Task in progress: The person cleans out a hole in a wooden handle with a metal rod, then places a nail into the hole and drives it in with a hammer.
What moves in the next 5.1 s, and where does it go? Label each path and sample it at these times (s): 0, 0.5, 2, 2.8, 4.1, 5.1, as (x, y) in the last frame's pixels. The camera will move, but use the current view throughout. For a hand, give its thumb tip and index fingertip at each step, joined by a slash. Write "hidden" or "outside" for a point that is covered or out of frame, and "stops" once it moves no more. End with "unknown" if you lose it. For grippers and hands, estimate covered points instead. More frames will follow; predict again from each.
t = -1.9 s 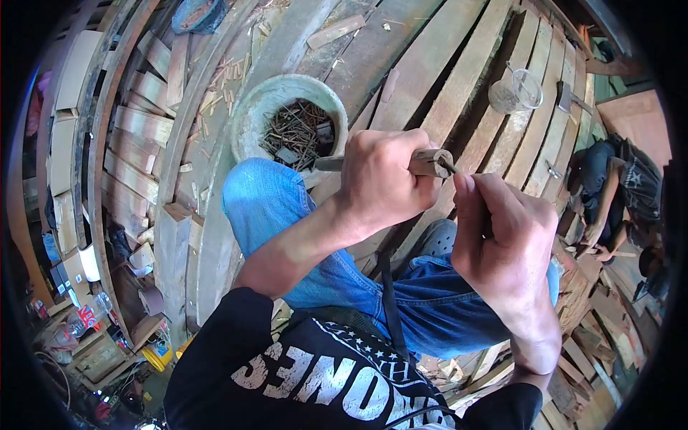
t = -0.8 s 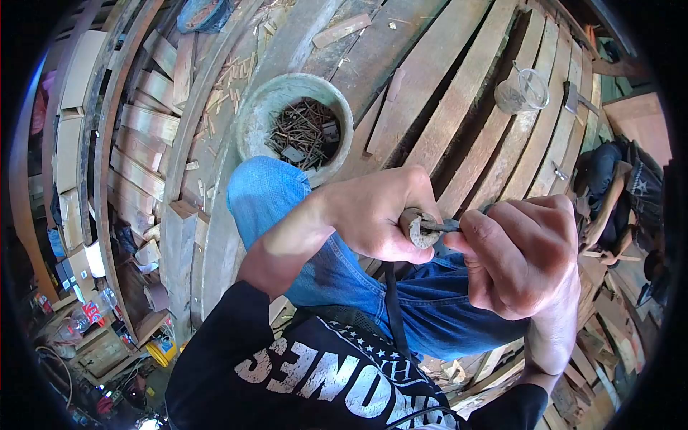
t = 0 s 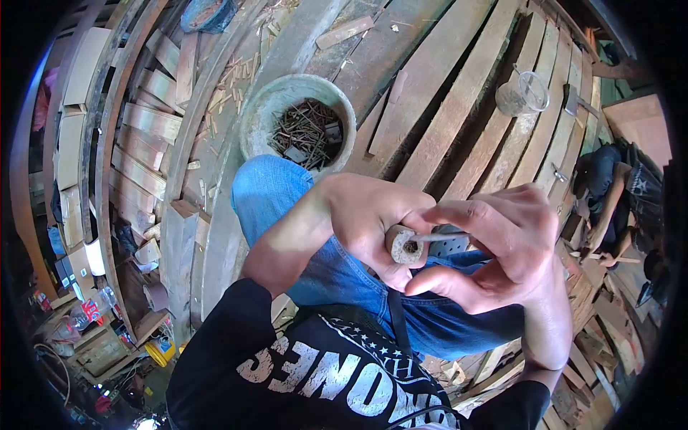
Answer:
wooden tool handle with hollow end: (401, 243) (422, 194) (423, 209) (459, 193) (428, 158) (428, 162)
thin pointed metal rod: (443, 238) (460, 221) hidden hidden (458, 163) (457, 167)
left hand: (401, 292)/(397, 273) (443, 234)/(435, 215) (424, 252)/(451, 240) (496, 207)/(448, 198) (440, 144)/(418, 163) (431, 157)/(416, 166)
right hand: (414, 272)/(439, 219) (425, 230)/(435, 184) (462, 247)/(481, 218) (524, 247)/(535, 216) (466, 180)/(472, 190) (467, 187)/(476, 201)

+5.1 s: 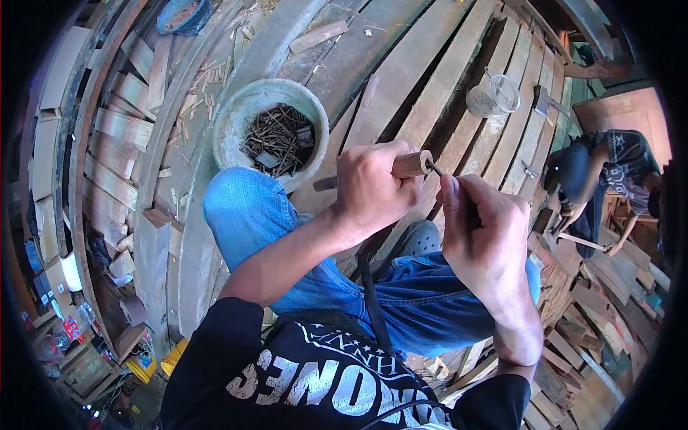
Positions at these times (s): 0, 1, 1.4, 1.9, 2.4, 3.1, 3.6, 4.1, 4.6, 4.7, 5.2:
wooden tool handle with hollow end: (406, 166) (397, 239) (389, 232) (396, 167) (409, 176) (397, 225) (409, 182) (400, 165) (406, 181) (407, 192) (388, 235)
thin pointed metal rod: (436, 170) (418, 248) (423, 242) (434, 189) (439, 182) (423, 229) (447, 200) (440, 173) (441, 187) (443, 197) (418, 243)
left hand: (409, 160)/(394, 169) (395, 275)/(370, 259) (389, 281)/(370, 264) (428, 158)/(381, 179) (424, 166)/(397, 177) (408, 252)/(380, 241) (445, 194)/(409, 185) (421, 138)/(382, 162) (423, 165)/(394, 180) (428, 185)/(402, 192) (401, 265)/(377, 253)
right hand: (446, 188)/(455, 201) (438, 243)/(448, 233) (407, 258)/(422, 213) (434, 203)/(446, 196) (448, 195)/(459, 209) (441, 225)/(452, 218) (419, 204)/(435, 166) (448, 187)/(452, 194) (451, 195)/(460, 192) (457, 206)/(458, 196) (426, 249)/(438, 222)

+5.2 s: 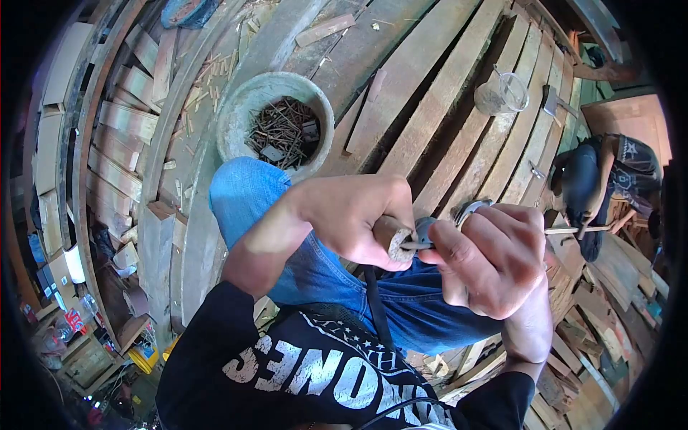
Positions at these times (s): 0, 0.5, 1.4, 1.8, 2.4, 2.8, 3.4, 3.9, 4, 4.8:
wooden tool handle with hollow end: (390, 235) (410, 171) (416, 167) (411, 199) (408, 215) (413, 161) (422, 154) (428, 179) (433, 202) (421, 163)
thin pointed metal rod: (419, 246) (457, 190) (451, 173) (452, 204) (440, 229) (463, 169) (467, 160) (462, 186) (452, 214) (470, 176)
left hand: (402, 266)/(378, 253) (444, 184)/(407, 176) (432, 158)/(400, 173) (436, 214)/(391, 209) (403, 271)/(421, 251) (445, 163)/(402, 178) (424, 153)/(421, 144) (445, 192)/(420, 197) (449, 214)/(421, 213) (456, 169)/(417, 180)
right hand: (427, 253)/(441, 226) (431, 195)/(447, 164) (457, 183)/(467, 195) (468, 203)/(473, 202) (404, 239)/(419, 191) (468, 180)/(464, 174) (473, 178)/(480, 195) (474, 196)/(484, 188) (468, 212)/(485, 210) (462, 199)/(475, 184)

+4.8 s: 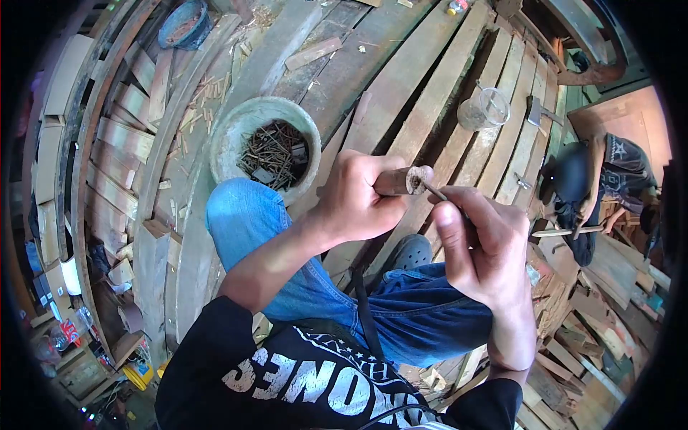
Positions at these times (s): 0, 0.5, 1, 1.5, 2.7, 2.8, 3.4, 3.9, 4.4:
wooden tool handle with hollow end: (392, 182) (402, 184) (397, 197) (384, 215) (404, 190) (402, 197) (386, 223) (394, 189) (402, 192)
thin pointed metal rod: (434, 191) (436, 191) (430, 204) (415, 224) (437, 199) (434, 207) (433, 235) (439, 205) (437, 198)
left hand: (426, 185)/(390, 198) (408, 165)/(386, 182) (413, 195)/(387, 206) (399, 247)/(373, 241) (412, 179)/(394, 190) (414, 196)/(400, 202) (406, 258)/(378, 248) (436, 196)/(388, 198) (415, 174)/(387, 191)
right hand: (428, 212)/(440, 198) (444, 205)/(454, 224) (439, 214)/(448, 215) (426, 230)/(430, 201) (445, 208)/(454, 226) (445, 212)/(456, 226) (414, 247)/(429, 220) (431, 219)/(441, 203) (444, 213)/(450, 215)

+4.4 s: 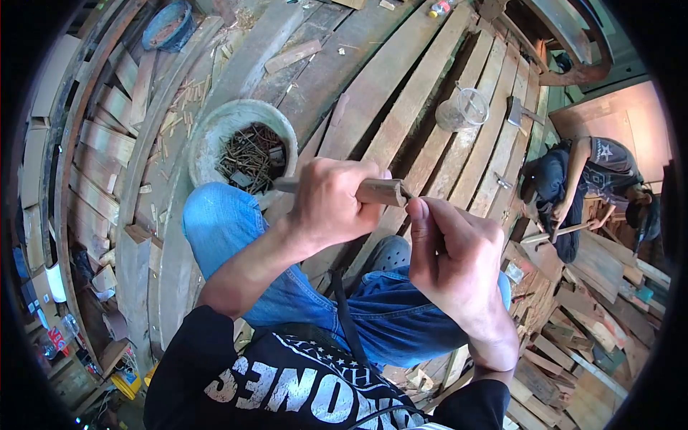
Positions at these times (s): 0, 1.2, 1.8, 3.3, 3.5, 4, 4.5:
wooden tool handle with hollow end: (373, 191) (372, 217) (367, 183) (353, 265) (368, 249) (369, 204) (375, 216)
thin pointed metal rod: (407, 196) (410, 233) (403, 191) (385, 279) (396, 274) (399, 216) (403, 228)
left hand: (386, 173)/(357, 190) (391, 257)/(379, 245) (390, 173)/(351, 190) (357, 312)/(353, 304) (377, 296)/(407, 277) (400, 204)/(357, 217) (386, 223)/(364, 224)
right hand: (415, 211)/(421, 213) (383, 249)/(391, 208) (410, 206)/(411, 207) (372, 292)/(373, 248) (377, 276)/(381, 229) (411, 224)/(410, 223) (414, 231)/(420, 230)

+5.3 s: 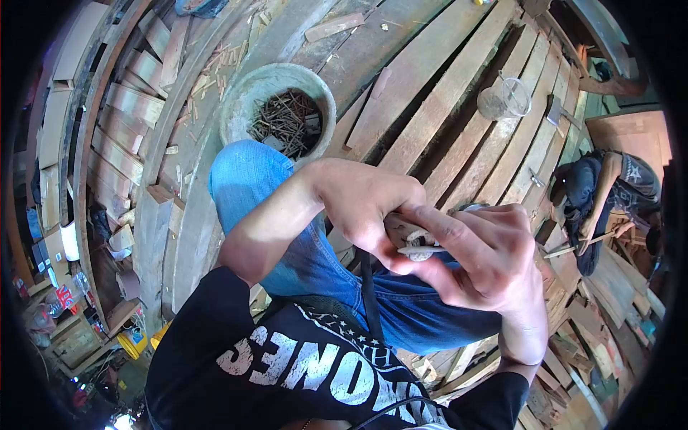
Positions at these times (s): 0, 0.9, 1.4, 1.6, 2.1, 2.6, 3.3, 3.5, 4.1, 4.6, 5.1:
wooden tool handle with hollow end: (401, 231) (423, 178) (401, 247) (398, 254) (415, 172) (416, 170) (396, 261) (396, 207) (335, 162) (329, 158) (331, 155)
thin pointed metal rod: (425, 249) (454, 184) (423, 259) (416, 269) (465, 198) (456, 180) (402, 290) (457, 243) (507, 190) (519, 195) (518, 205)
left hand: (397, 280)/(400, 272) (437, 170)/(409, 179) (398, 283)/(389, 272) (388, 302)/(407, 296) (445, 184)/(417, 182) (440, 151)/(400, 169) (382, 305)/(373, 296) (398, 268)/(361, 239) (383, 177)/(378, 173) (380, 172)/(378, 173) (375, 176)/(373, 176)
right hand: (410, 260)/(417, 207) (467, 192)/(468, 187) (430, 263)/(443, 227) (413, 280)/(425, 233) (445, 205)/(457, 167) (465, 196)/(467, 197) (396, 297)/(431, 269) (446, 247)/(468, 226) (510, 193)/(501, 182) (523, 204)/(513, 190) (523, 214)/(521, 195)

